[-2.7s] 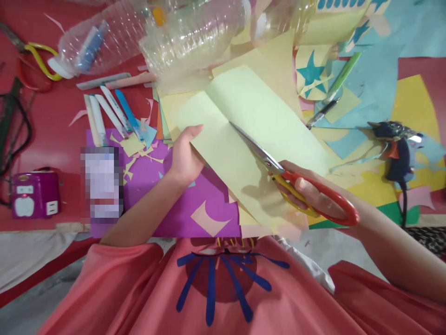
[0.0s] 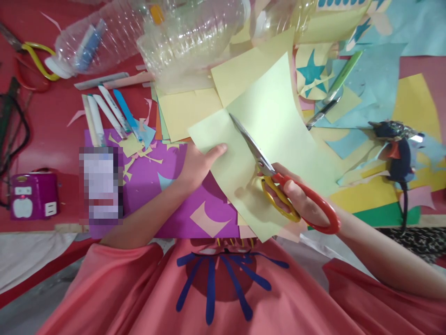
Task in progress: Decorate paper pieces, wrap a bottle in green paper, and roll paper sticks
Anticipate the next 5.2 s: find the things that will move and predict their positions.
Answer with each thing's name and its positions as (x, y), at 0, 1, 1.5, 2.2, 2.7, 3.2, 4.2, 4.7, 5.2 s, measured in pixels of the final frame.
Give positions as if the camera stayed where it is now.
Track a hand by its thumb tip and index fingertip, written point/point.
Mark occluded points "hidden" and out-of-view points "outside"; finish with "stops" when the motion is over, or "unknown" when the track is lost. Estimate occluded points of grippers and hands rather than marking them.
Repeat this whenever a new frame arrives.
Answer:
scissors with red and yellow handles: (275, 177) hidden hidden (272, 170) (293, 167) (313, 169) (339, 154) (305, 153) (330, 145)
wide light green paper sheet: (282, 140) (280, 141) (280, 141) (279, 142) (279, 140) (279, 140) (200, 111) (214, 136) (220, 131)
narrow light green paper strip: (233, 177) (233, 176) (233, 176) (233, 176) (198, 159) (206, 184) stops
left hand: (226, 145)/(224, 138) (226, 146)/(223, 139) (226, 145)/(222, 138) (226, 144)/(223, 138) (188, 123)/(175, 92) (227, 138)/(236, 123) (132, 129)/(125, 111) (161, 159)/(157, 140) (171, 156)/(156, 132)

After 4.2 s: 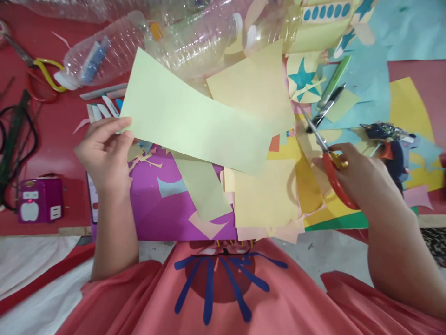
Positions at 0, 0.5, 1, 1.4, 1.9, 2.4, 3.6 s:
scissors with red and yellow handles: (328, 156) (296, 156) (317, 145) stops
wide light green paper sheet: (195, 119) (210, 141) (215, 136) (244, 136) (245, 126) (280, 104) (269, 115)
left hand: (133, 136)/(127, 119) (160, 164)/(157, 145) (170, 160)/(156, 138) (190, 164)/(181, 143) (205, 154)/(195, 128) (210, 147)/(201, 121) (184, 78)/(171, 69)
right hand: (310, 152)/(323, 154) (295, 169)/(301, 156) (310, 151)/(322, 139) (261, 182)/(239, 171) (251, 147)/(242, 149) (274, 138)/(255, 128) (251, 140)/(254, 147)

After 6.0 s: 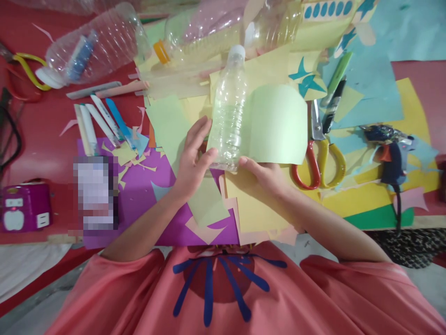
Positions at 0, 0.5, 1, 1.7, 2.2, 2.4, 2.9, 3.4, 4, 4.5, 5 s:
wide light green paper sheet: (266, 126) (258, 126) (256, 125) (255, 126) (250, 126) (249, 128) (250, 132) (249, 132) (234, 138) (232, 142) (219, 144)
clear plastic bottle with white cap: (229, 114) (228, 115) (223, 111) (219, 117) (210, 129) (211, 131) (215, 128) (219, 127) (222, 125) (214, 122) (206, 115)
left hand: (216, 149)/(216, 122) (212, 146)/(221, 121) (212, 144)/(216, 117) (228, 161)/(220, 127) (216, 159)/(229, 134) (223, 162)/(227, 142) (233, 167)/(241, 145) (236, 169)/(244, 144) (232, 170)/(246, 149) (221, 161)/(236, 141) (214, 156)/(208, 125)
right hand: (235, 157)/(233, 151) (231, 166)/(231, 153) (233, 164)/(233, 144) (233, 161)/(226, 144) (235, 160)/(227, 137) (235, 159)/(227, 138) (241, 157)/(232, 134) (241, 156)/(229, 133) (235, 164)/(232, 136) (235, 170)/(232, 132) (238, 171)/(223, 146)

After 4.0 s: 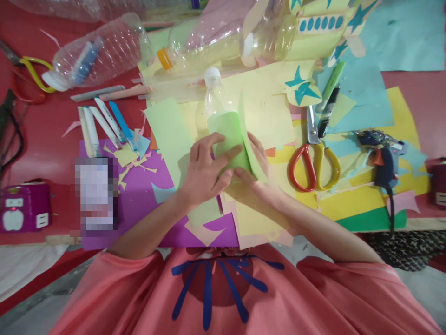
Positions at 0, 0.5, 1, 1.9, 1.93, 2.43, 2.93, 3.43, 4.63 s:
wide light green paper sheet: (233, 141) (232, 144) (220, 147) (227, 158) (227, 158) (218, 152) (216, 155) (217, 158) (213, 158)
clear plastic bottle with white cap: (222, 128) (215, 126) (208, 119) (223, 130) (223, 131) (212, 126) (211, 128) (209, 130) (204, 130)
left hand: (232, 171)/(245, 151) (222, 163)/(236, 144) (214, 158)/(209, 128) (228, 167)/(204, 111) (228, 168)/(204, 111) (227, 159)/(192, 109) (213, 148)/(201, 118) (209, 143)/(219, 142) (199, 135)/(214, 139)
right hand: (234, 166)/(232, 139) (234, 172)/(232, 135) (238, 173)/(223, 149) (254, 141)/(264, 164) (255, 142)/(264, 164) (245, 167)/(256, 130) (224, 179)/(225, 136) (228, 180)/(222, 141) (227, 176)/(224, 150)

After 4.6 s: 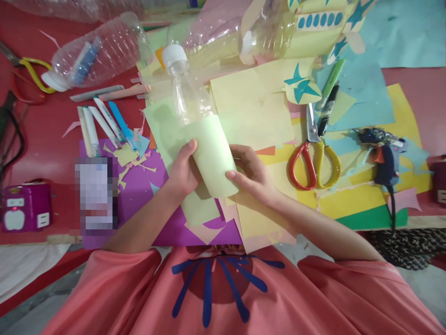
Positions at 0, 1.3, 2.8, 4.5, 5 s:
wide light green paper sheet: (212, 156) (215, 160) (207, 143) (204, 142) (206, 146)
clear plastic bottle with white cap: (202, 128) (213, 131) (200, 116) (201, 116) (205, 119)
dark blue hot glue gun: (384, 152) (384, 152) (384, 152) (316, 130) (286, 135)
left hand: (197, 134)/(213, 138) (209, 151)/(218, 138) (202, 142)/(205, 134) (200, 138)/(202, 139) (204, 146)/(210, 143)
right hand: (226, 174)/(223, 149) (229, 165)/(220, 144) (261, 156)/(263, 160) (306, 133)/(301, 143) (265, 146)/(268, 151)

